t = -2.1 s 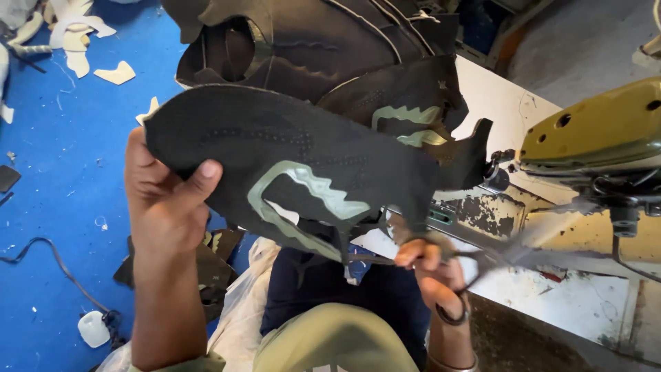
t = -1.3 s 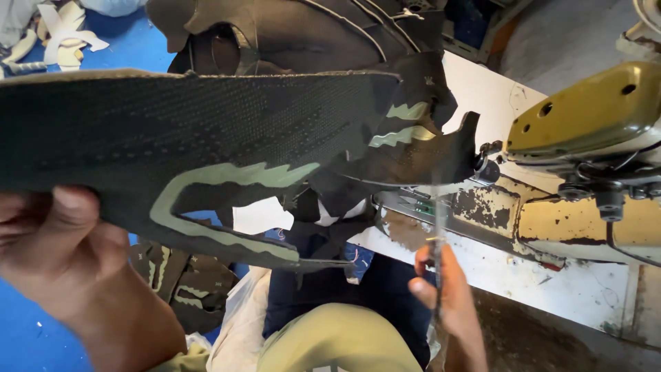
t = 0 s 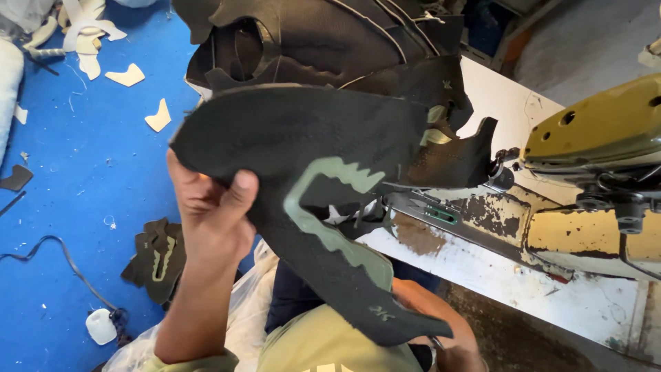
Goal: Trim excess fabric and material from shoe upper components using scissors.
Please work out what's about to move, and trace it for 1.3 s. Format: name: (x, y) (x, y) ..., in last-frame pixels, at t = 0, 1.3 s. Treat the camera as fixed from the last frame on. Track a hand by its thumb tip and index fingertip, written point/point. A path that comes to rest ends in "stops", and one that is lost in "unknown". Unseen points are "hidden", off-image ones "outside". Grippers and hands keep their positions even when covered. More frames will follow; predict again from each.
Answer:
metal scissors: (436, 346) (381, 226)
black shoe upper with green trim: (299, 176) (357, 210)
left hand: (254, 178)/(213, 130) (330, 241)/(314, 190)
right hand: (391, 325)/(362, 278) (428, 236)/(381, 237)

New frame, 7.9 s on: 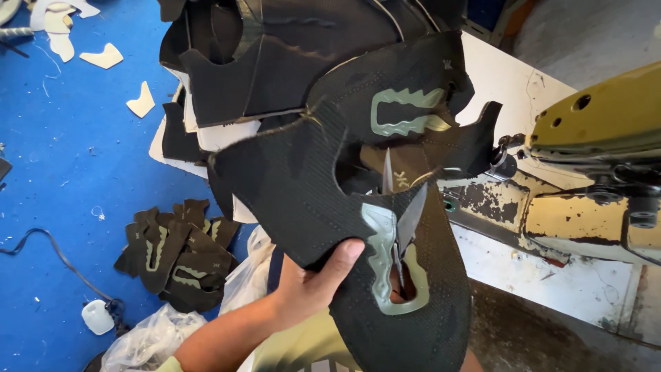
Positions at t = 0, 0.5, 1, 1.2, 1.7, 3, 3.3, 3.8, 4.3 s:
metal scissors: hidden hidden (376, 230) (372, 225) (369, 269) (464, 286) (451, 234) (482, 223) (488, 239)
black shoe upper with green trim: (356, 232) (345, 257) (335, 259) (332, 260) (221, 280) (181, 268) stops
black shoe upper with green trim: (405, 112) (405, 112) (405, 112) (405, 112) (405, 112) (379, 147) (354, 150) (387, 157) (377, 163)
left hand: (354, 246)/(356, 233) (323, 226)/(327, 206) (318, 236)/(322, 227) (315, 235)/(320, 227) (156, 275)/(154, 243) (269, 177)/(249, 137) (258, 135)/(250, 109) (300, 117)/(309, 88) (362, 226)/(360, 196)

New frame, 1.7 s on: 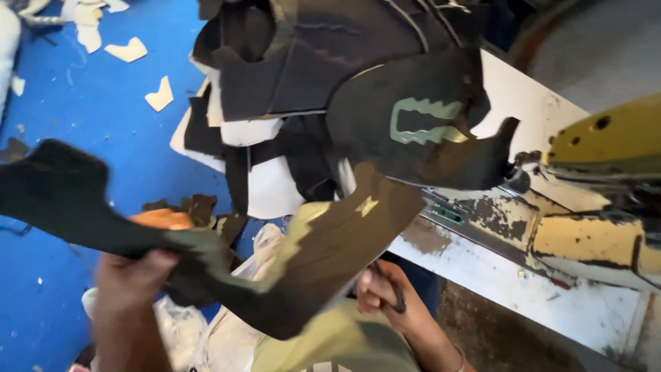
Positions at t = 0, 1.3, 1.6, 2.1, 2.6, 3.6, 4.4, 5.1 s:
metal scissors: (374, 269) (468, 291) (458, 239) (490, 231) (495, 246) (397, 250) (395, 229) (402, 235)
black shoe upper with green trim: (232, 263) (193, 248) stops
black shoe upper with green trim: (418, 121) (400, 140) (370, 148) (401, 158) (390, 164) (325, 129) (324, 139) (341, 149)
left hand: (169, 255)/(169, 224) (291, 164)/(275, 124) (279, 128)/(272, 102) (320, 113)/(330, 86) (371, 225)/(370, 196) (351, 216)/(348, 189) (354, 219)/(350, 196) (355, 221)/(356, 206)
right hand: (368, 277)/(364, 280) (431, 303)/(429, 294) (401, 248)/(426, 233) (401, 235)/(431, 227) (412, 251)/(441, 248) (383, 298)/(370, 276) (373, 306)/(370, 292) (370, 299)/(363, 298)

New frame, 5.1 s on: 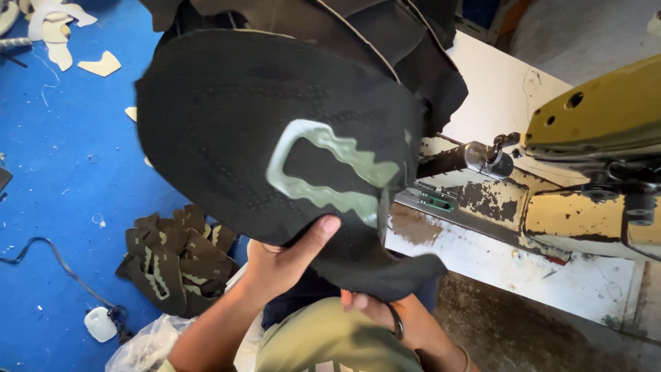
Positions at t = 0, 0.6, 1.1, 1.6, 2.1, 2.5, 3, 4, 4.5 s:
metal scissors: (384, 232) (386, 249) (391, 247) (390, 250) (376, 266) (372, 271) stops
black shoe upper with green trim: (305, 155) (321, 162) (324, 176) (325, 171) (334, 163) (345, 175) (338, 173) (357, 196) (354, 196)
left hand: (329, 226)/(329, 210) (325, 227)/(324, 204) (336, 236)/(335, 212) (331, 228)/(333, 211) (308, 197)/(305, 174) (319, 209)/(316, 180) (313, 213)/(314, 188) (333, 234)/(337, 206) (330, 219)/(331, 172)
right hand: (356, 301)/(351, 300) (355, 310)/(349, 300) (357, 303)/(347, 265) (362, 294)/(353, 272) (369, 316)/(368, 308) (373, 320)/(350, 294) (389, 326)/(369, 310) (361, 316)/(364, 297) (363, 315)/(369, 308)

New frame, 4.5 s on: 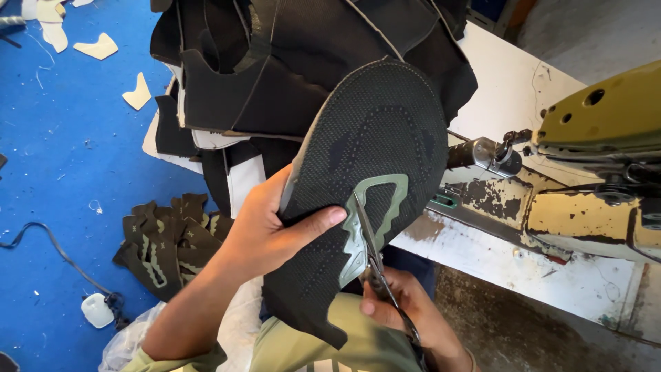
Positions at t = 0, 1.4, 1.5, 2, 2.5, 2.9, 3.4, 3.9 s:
metal scissors: (374, 269) (379, 265) (381, 265) (378, 263) (387, 262) stops
black shoe upper with green trim: (364, 191) (366, 203) (368, 210) (364, 200) (364, 210) (360, 205) (364, 214) (367, 210)
left hand: (338, 214)/(341, 164) (343, 227)/(345, 197) (348, 231)/(354, 195) (335, 214)/(334, 183) (345, 235)/(342, 206) (341, 232)/(337, 187) (339, 236)/(343, 210) (337, 226)/(330, 178)
right hand: (364, 309)/(371, 302) (363, 307)/(366, 298) (364, 310)/(359, 286) (365, 303)/(365, 294) (371, 308)/(345, 258) (376, 308)/(352, 269) (378, 312)/(353, 262) (372, 309)/(357, 279)

